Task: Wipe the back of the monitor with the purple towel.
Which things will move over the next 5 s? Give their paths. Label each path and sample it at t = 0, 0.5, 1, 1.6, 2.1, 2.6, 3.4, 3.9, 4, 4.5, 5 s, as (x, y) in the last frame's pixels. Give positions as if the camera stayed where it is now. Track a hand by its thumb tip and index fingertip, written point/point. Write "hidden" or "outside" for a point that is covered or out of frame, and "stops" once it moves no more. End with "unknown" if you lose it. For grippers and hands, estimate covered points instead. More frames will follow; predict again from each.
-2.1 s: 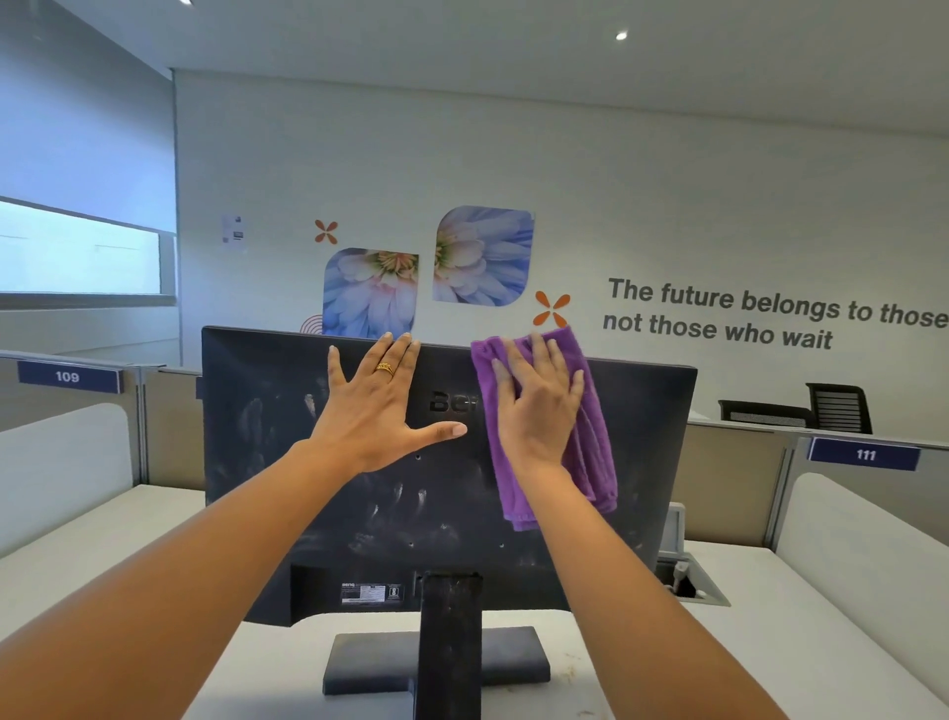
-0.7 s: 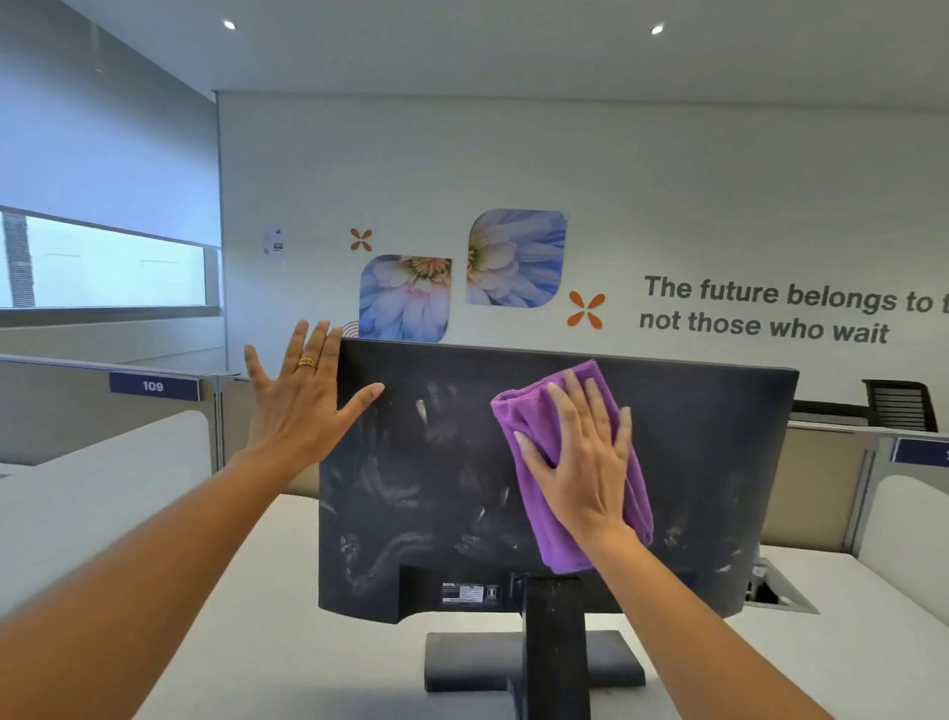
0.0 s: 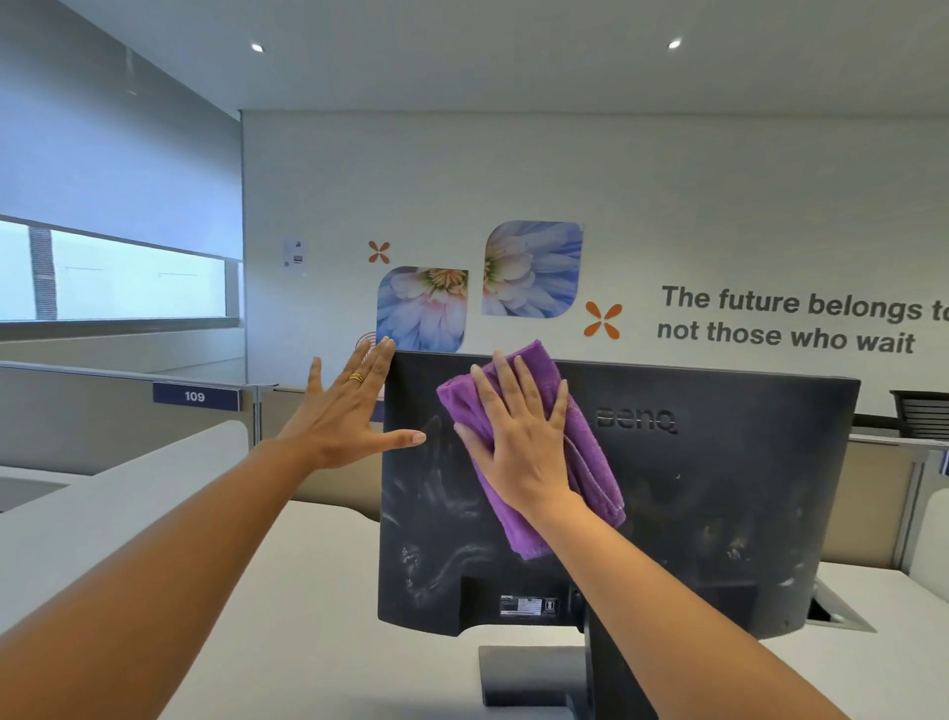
purple towel: (529, 445) (532, 447) (486, 465) (461, 431) (497, 494) (501, 465) (607, 499) (628, 504) (656, 503) (723, 505) (783, 505)
left hand: (417, 435)/(389, 335) (400, 452)/(397, 339) (395, 476)/(377, 367) (386, 467)/(365, 358) (397, 439)/(378, 344) (415, 419)/(400, 333) (480, 401)/(447, 334) (506, 409)/(457, 342) (514, 411)/(464, 341) (585, 423)/(535, 348) (663, 430)/(614, 356)
right hand: (465, 418)/(478, 371) (484, 411)/(485, 364) (415, 459)/(401, 414) (393, 419)/(381, 374) (440, 513)/(403, 472) (442, 443)/(436, 397) (573, 439)/(604, 402) (578, 505)/(559, 455) (602, 504)/(582, 453) (690, 452)/(719, 415) (747, 472)/(748, 427)

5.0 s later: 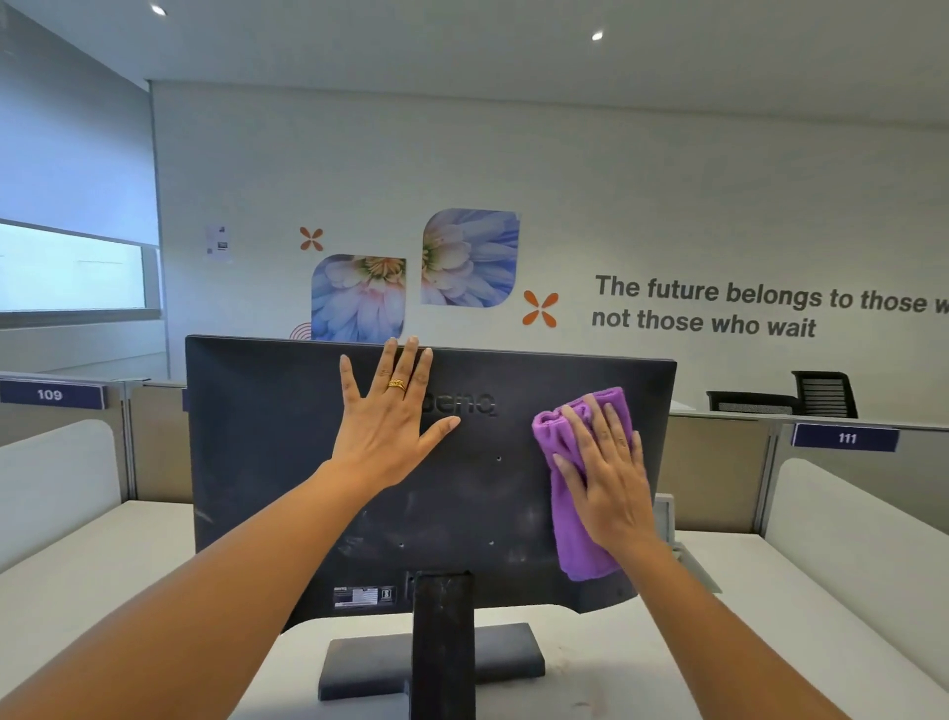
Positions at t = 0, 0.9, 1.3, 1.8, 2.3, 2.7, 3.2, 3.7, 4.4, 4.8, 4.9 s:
purple towel: (590, 481) (582, 512) (623, 498) (574, 506) (548, 512) (605, 516) (508, 505) (358, 498) (297, 506) (270, 561) (286, 571)
left hand: (459, 412)/(425, 340) (469, 428)/(427, 342) (475, 431)/(428, 342) (473, 431)/(425, 343) (462, 429)/(425, 344) (457, 435)/(426, 345) (329, 417)/(304, 356) (190, 437)/(184, 374) (149, 436)/(169, 389) (124, 466)/(160, 401) (129, 473)/(169, 405)
right hand: (559, 451)/(569, 407) (544, 465)/(555, 426) (614, 443)/(635, 408) (544, 446)/(559, 413) (494, 496)/(495, 452) (616, 453)/(639, 429) (466, 459)/(484, 421) (286, 514)/(273, 448) (234, 506)/(233, 445) (225, 568)/(210, 507) (244, 585)/(220, 523)

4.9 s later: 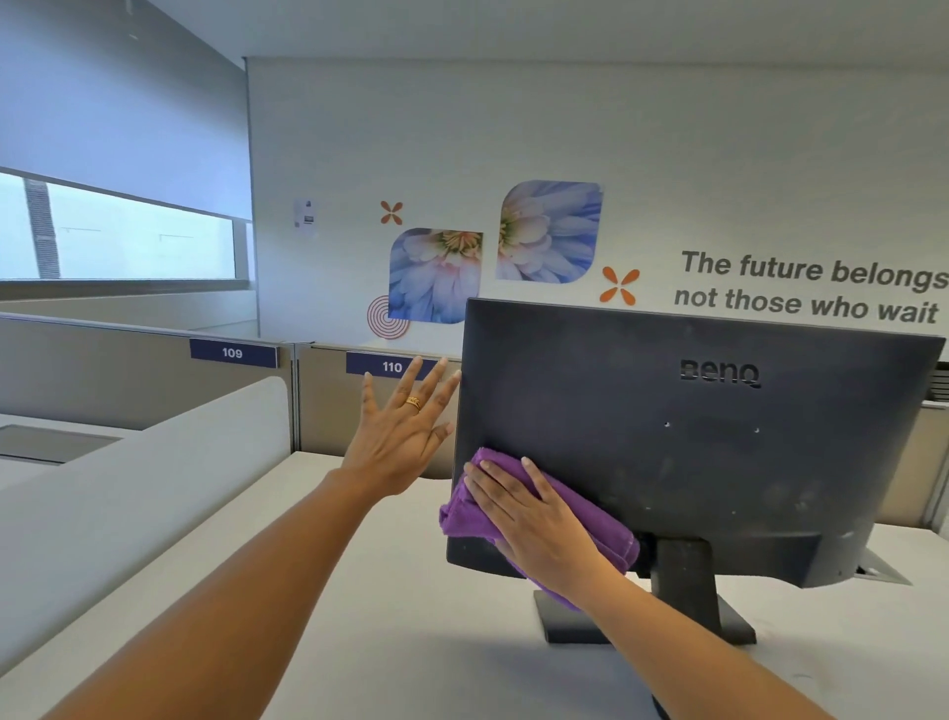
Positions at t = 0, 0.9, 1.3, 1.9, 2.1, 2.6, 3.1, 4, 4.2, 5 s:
purple towel: (538, 523) (572, 518) (681, 505) (643, 499) (666, 508) (791, 505) (776, 505) (850, 520) (856, 524) (857, 552)
left hand: (451, 422)/(453, 363) (485, 435)/(473, 386) (519, 450)/(494, 397) (563, 460)/(531, 415) (595, 456)/(561, 412) (648, 458)/(608, 413) (650, 458)/(603, 413) (699, 474)/(656, 417) (704, 476)/(657, 419) (715, 477)/(657, 421)
right hand: (494, 532)/(475, 474) (530, 528)/(512, 467) (666, 470)/(686, 423) (611, 469)/(640, 427) (642, 492)/(646, 436) (764, 467)/(806, 427) (745, 448)/(781, 420) (867, 470)/(884, 453) (855, 474)/(875, 451) (881, 498)/(878, 485)

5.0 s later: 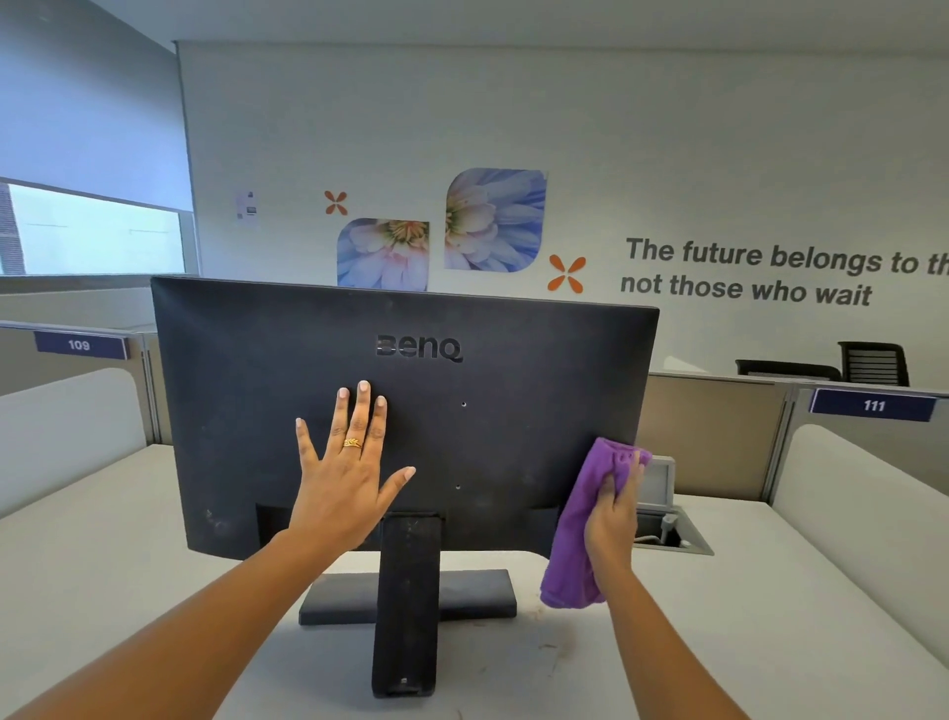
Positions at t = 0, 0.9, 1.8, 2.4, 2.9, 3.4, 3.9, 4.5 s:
purple towel: (592, 523) (560, 504) (596, 495) (515, 493) (390, 452) (378, 479) (276, 439) (276, 517)
left hand: (412, 452)/(377, 398) (410, 457)/(379, 400) (407, 458)/(378, 399) (388, 458)/(371, 403) (201, 441)/(182, 393) (193, 450)/(189, 405) (148, 457)/(146, 412) (121, 473)/(127, 425)
right hand: (608, 469)/(628, 457) (517, 490)/(551, 440) (615, 447)/(638, 430) (474, 473)/(486, 436) (338, 462)/(331, 406) (339, 485)/(301, 432) (227, 446)/(194, 384) (228, 543)/(210, 484)

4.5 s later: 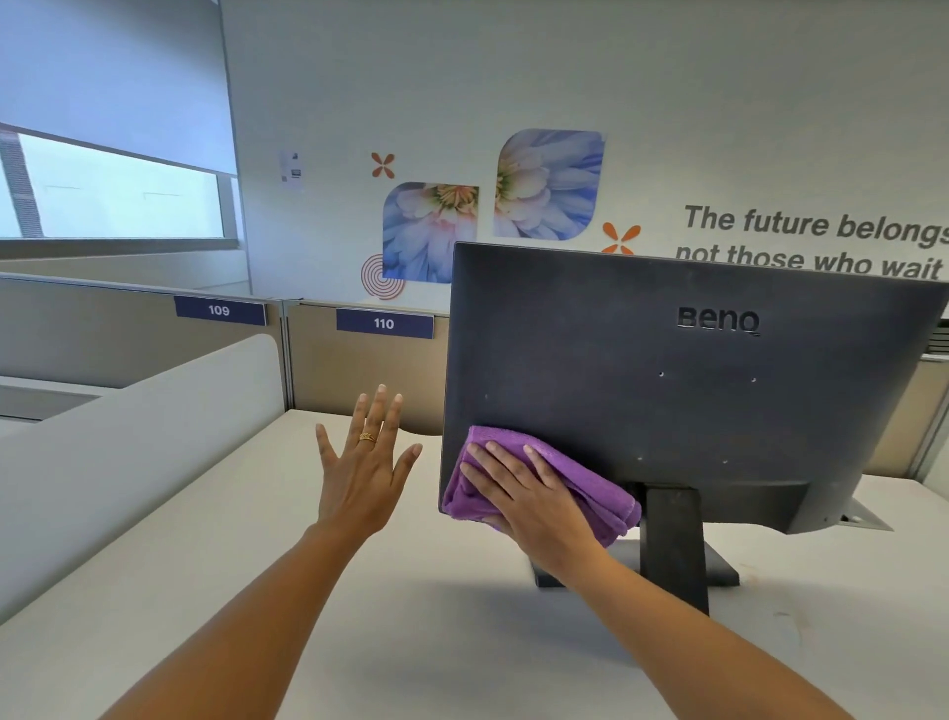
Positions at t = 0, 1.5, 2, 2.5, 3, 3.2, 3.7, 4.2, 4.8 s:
purple towel: (538, 487) (533, 527) (506, 511) (587, 511) (709, 481) (724, 481) (754, 495) (817, 500) (756, 556)
left hand: (421, 442)/(393, 394) (424, 445)/(396, 398) (431, 440)/(405, 391) (511, 441)/(502, 382) (577, 447)/(561, 392) (605, 449)/(586, 399) (688, 463)/(659, 418) (700, 479)/(681, 422) (701, 483)/(682, 421)
right hand: (486, 510)/(472, 453) (512, 517)/(475, 483) (463, 524)/(440, 474) (565, 517)/(544, 455) (740, 447)/(788, 423) (760, 450)/(810, 439) (785, 458)/(828, 434) (845, 460)/(868, 444) (788, 518)/(804, 510)

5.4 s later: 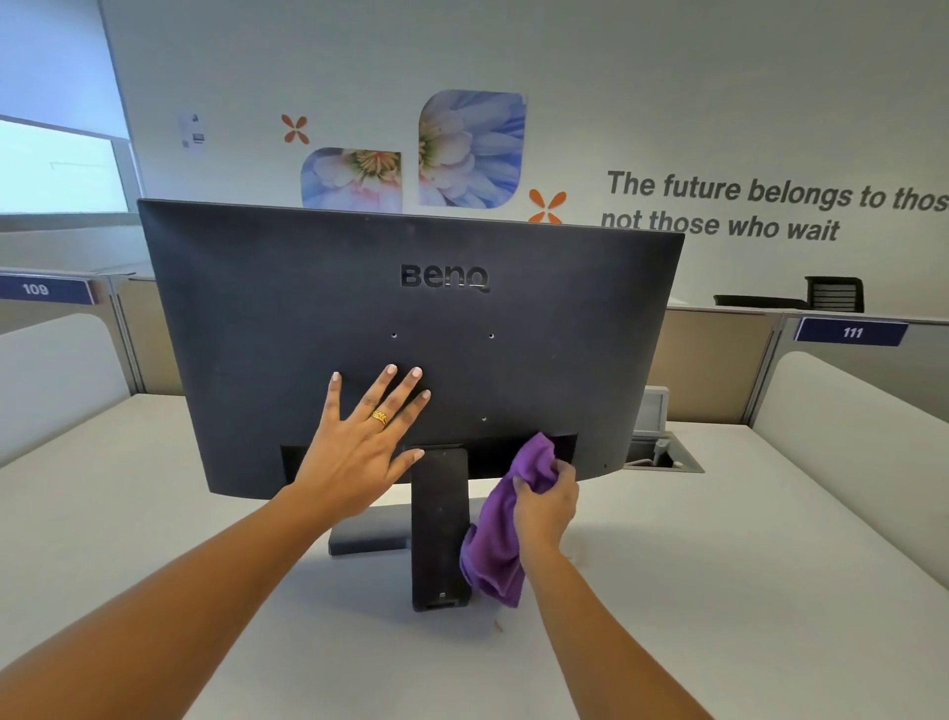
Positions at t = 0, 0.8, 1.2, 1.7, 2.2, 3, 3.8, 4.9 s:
purple towel: (510, 520) (510, 539) (446, 549) (339, 525) (446, 520) (460, 666) (441, 543) (265, 406)
left hand: (426, 440)/(420, 388) (398, 445)/(395, 399) (299, 464)/(292, 404) (234, 486)/(235, 419) (321, 495)/(311, 426) (334, 522)/(326, 461) (329, 511)/(319, 442) (140, 425)/(141, 389)
right hand: (521, 474)/(547, 460) (487, 496)/(491, 470) (425, 514)/(429, 478) (326, 507)/(311, 465) (425, 502)/(419, 481) (432, 576)/(437, 562) (417, 505)/(435, 463) (208, 444)/(185, 391)

